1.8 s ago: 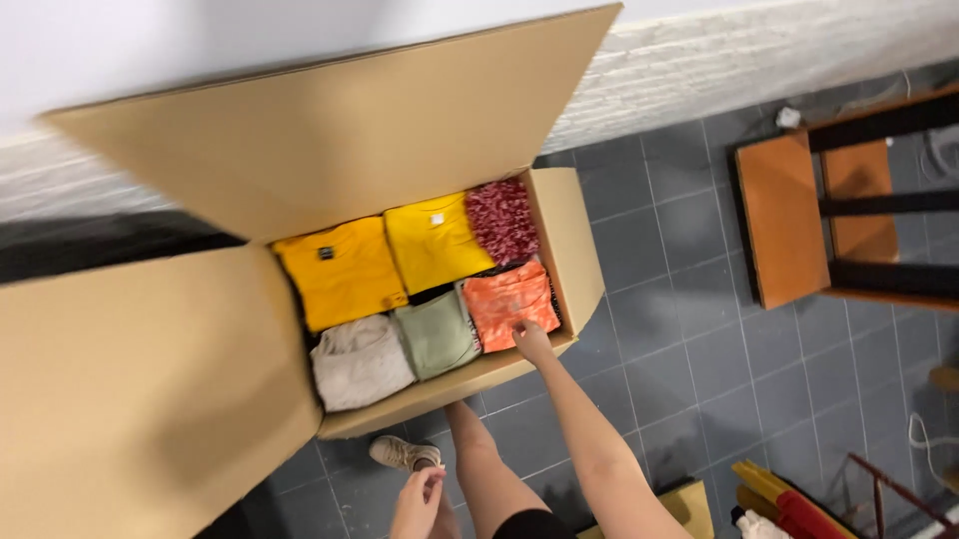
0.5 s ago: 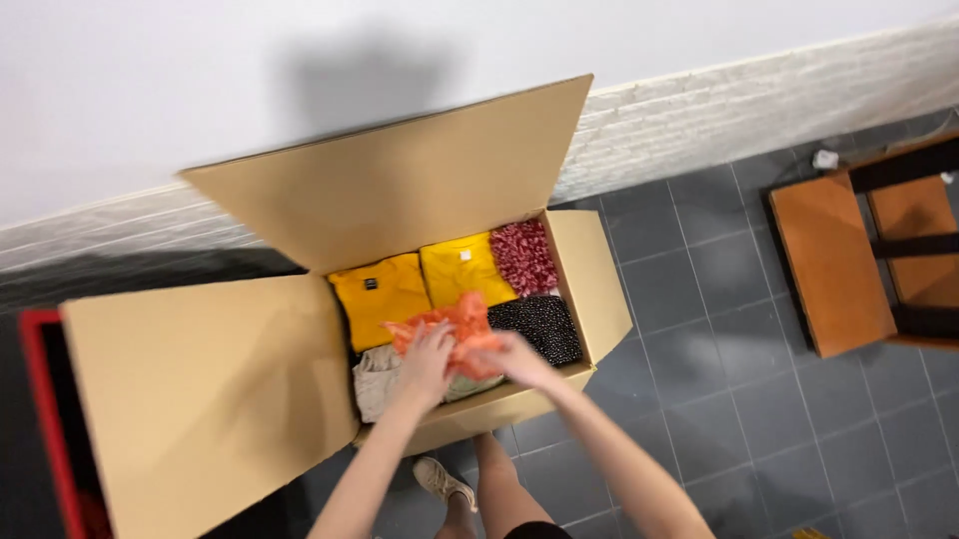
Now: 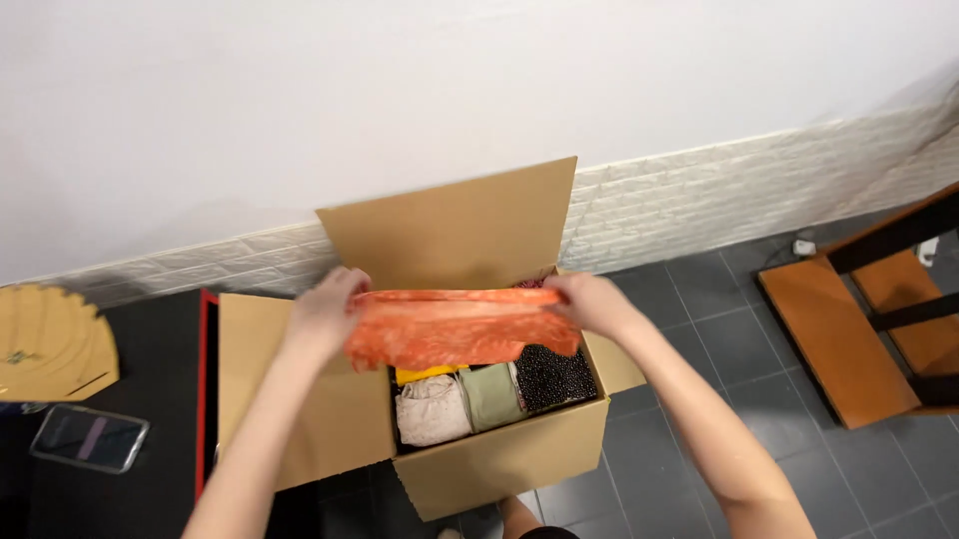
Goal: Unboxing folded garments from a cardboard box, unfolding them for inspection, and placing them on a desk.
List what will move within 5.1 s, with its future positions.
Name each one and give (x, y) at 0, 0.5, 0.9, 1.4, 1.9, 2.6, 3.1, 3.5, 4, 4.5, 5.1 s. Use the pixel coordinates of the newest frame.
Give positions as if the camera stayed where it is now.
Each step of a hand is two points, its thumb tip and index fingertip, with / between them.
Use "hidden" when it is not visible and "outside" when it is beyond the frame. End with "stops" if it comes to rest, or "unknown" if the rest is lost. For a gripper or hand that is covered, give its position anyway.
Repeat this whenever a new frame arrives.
orange patterned garment: (462, 326) (436, 359) (420, 405) (385, 471) (350, 454) (285, 480) outside outside outside outside hidden
left hand: (356, 311)/(368, 289) (297, 357)/(310, 338) (388, 368)/(409, 348) (366, 462)/(364, 365) (245, 408)/(233, 397) (188, 485)/(184, 456) outside outside outside outside outside
right hand: (552, 309)/(543, 290) (584, 276)/(565, 252) (397, 348)/(379, 302) (436, 390)/(431, 366) (569, 299)/(560, 298) (346, 403)/(335, 395) outside outside outside (440, 506)/(443, 504) (527, 521)/(526, 523)

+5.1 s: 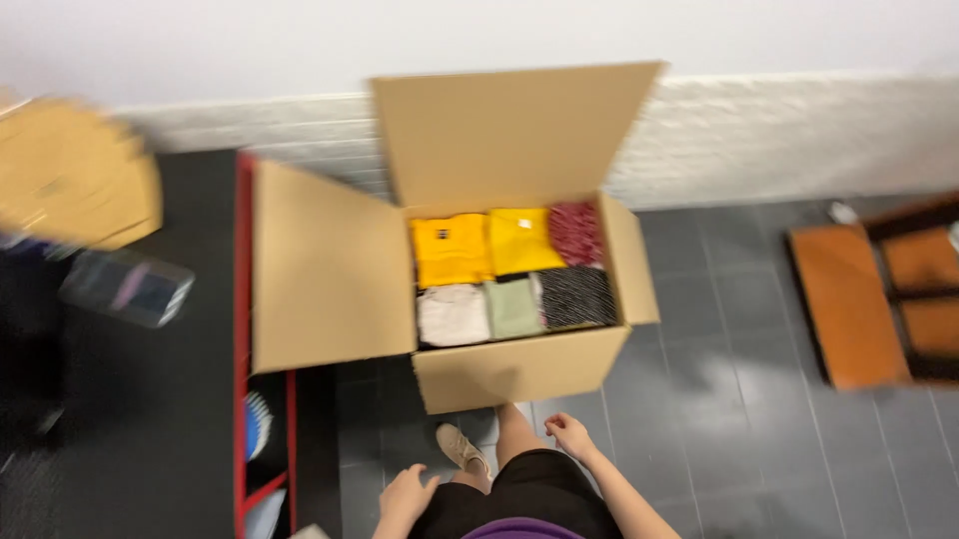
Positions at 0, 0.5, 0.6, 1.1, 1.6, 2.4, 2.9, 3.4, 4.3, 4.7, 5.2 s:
black polka-dot garment: (575, 296) (575, 296) (575, 296) (575, 296) (573, 300) (531, 217) (528, 254) (494, 293) (471, 295) (468, 260) (467, 283)
left hand: (438, 474)/(425, 471) (442, 399)/(443, 395) (452, 407)/(450, 409) (467, 419)/(467, 422) (471, 397)/(473, 402) (505, 165)/(508, 176) (533, 219)/(535, 199) (455, 247)/(460, 247) (316, 259)/(347, 240) (260, 240)/(312, 200) (457, 200)/(451, 193)
right hand: (547, 424)/(546, 426) (576, 391)/(575, 397) (581, 375)/(579, 380) (568, 332)/(572, 335) (571, 324)/(573, 329) (542, 303)/(546, 288) (546, 264)/(559, 221) (528, 277)/(531, 258) (635, 218)/(636, 204) (676, 177)/(666, 170) (476, 176)/(464, 150)

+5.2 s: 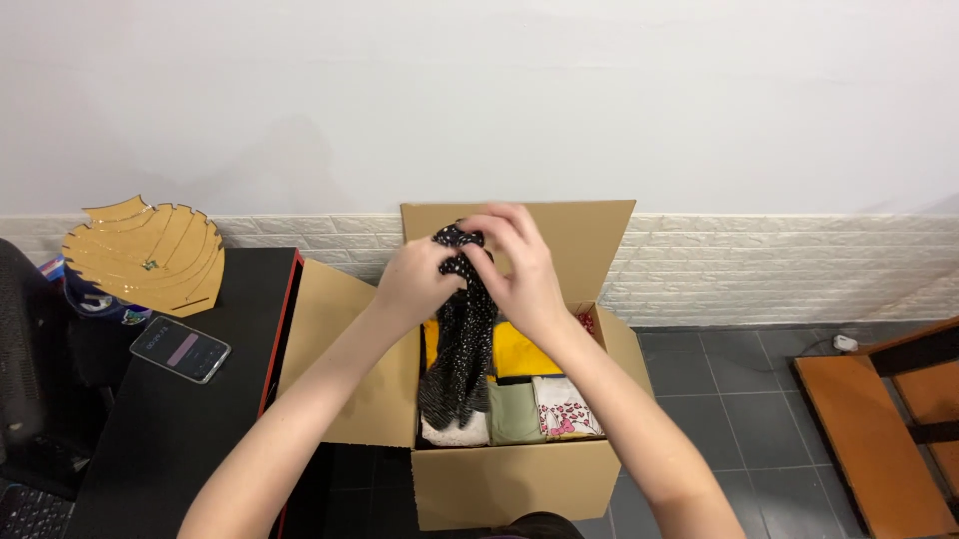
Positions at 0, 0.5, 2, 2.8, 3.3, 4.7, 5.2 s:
black polka-dot garment: (462, 329) (453, 328) (500, 304) (320, 472) outside outside hidden
left hand: (460, 274)/(457, 270) (469, 272)/(479, 256) (345, 262)/(357, 257) (311, 451)/(325, 448) outside unknown
right hand: (469, 246)/(462, 227) (501, 269)/(495, 250) (624, 195)/(582, 204) (264, 438)/(249, 431) outside unknown

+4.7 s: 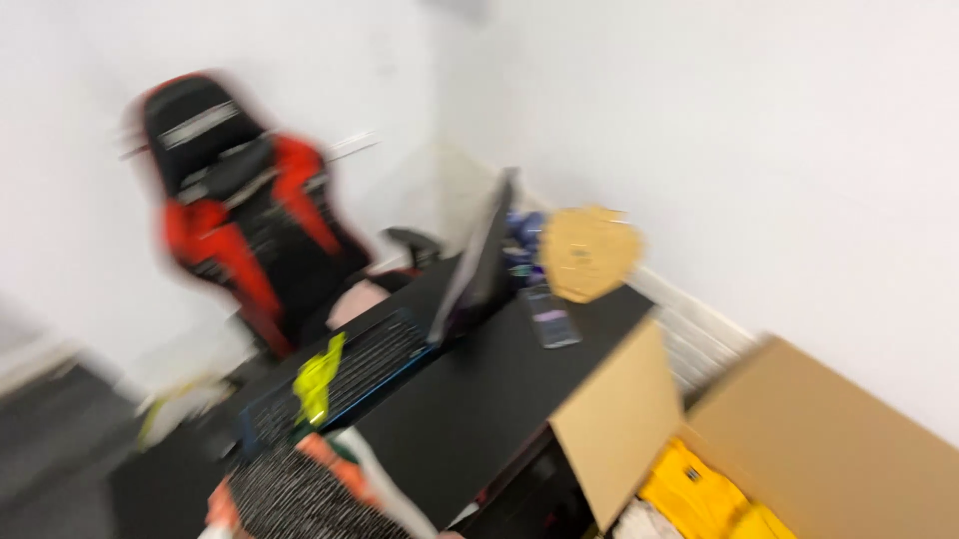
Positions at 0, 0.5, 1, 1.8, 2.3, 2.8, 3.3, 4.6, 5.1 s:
white shirt with pink print: outside outside outside outside outside outside (797, 522) outside outside

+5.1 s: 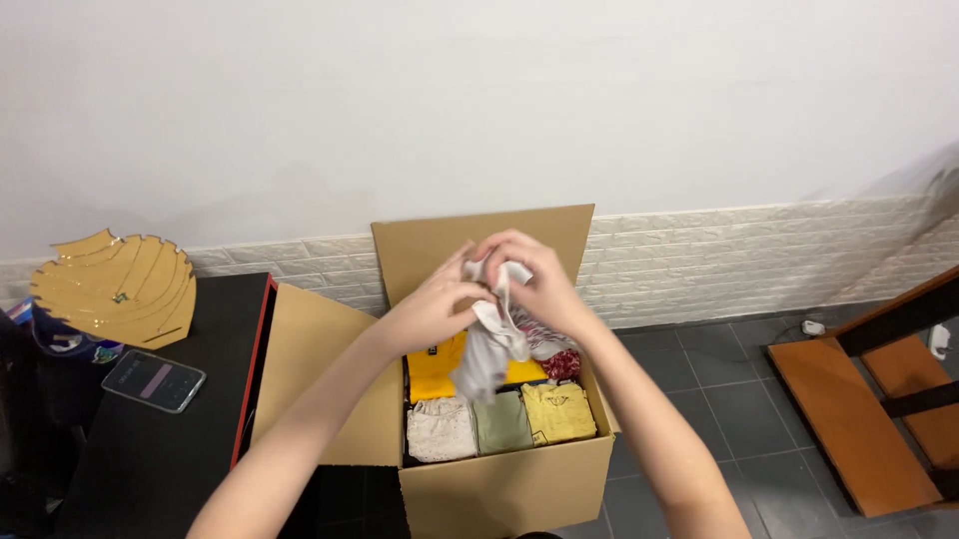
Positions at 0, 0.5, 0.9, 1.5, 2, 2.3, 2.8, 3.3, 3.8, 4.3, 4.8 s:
white shirt with pink print: (498, 332) (474, 361) (462, 316) (479, 299) (461, 325) (442, 318) (407, 315) (358, 445) outside outside outside
left hand: (479, 312)/(488, 305) (514, 297)/(513, 265) (428, 269)/(427, 247) (391, 307)/(413, 298) (339, 280)/(371, 283) (327, 288)/(356, 279) (332, 330)/(343, 311) (296, 432)/(295, 411) outside outside outside
right hand: (491, 273)/(494, 276) (500, 305)/(505, 277) (570, 247)/(565, 241) (533, 241)/(529, 247) (518, 294)/(545, 294) (534, 241)/(530, 235) (462, 258)/(446, 260) (334, 414)/(303, 420) outside outside outside

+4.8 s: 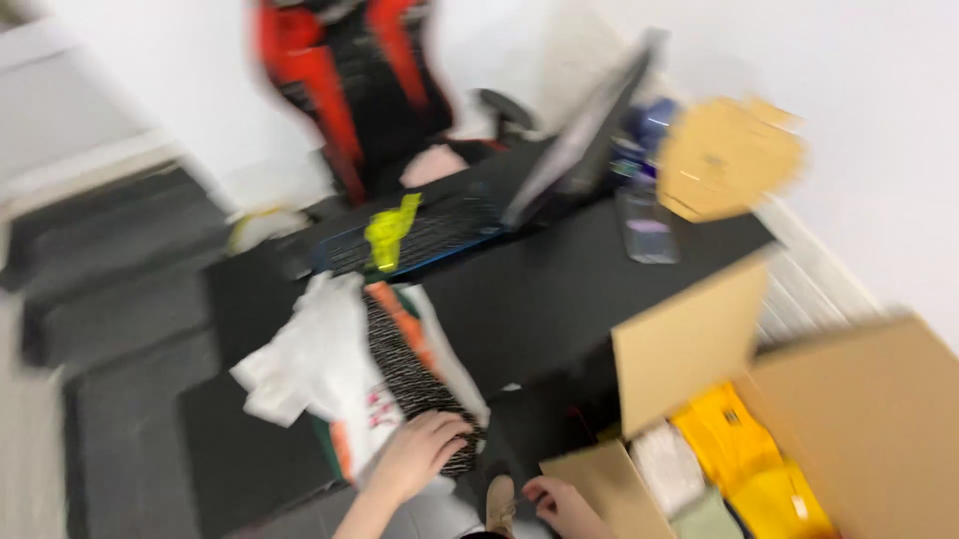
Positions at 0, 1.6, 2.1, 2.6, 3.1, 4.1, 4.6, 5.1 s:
yellow shirt with white tag: (779, 505) (779, 505) (759, 510) (875, 536) outside outside outside outside
right hand: (542, 507)/(522, 492) outside (734, 534)/outside outside outside outside outside outside

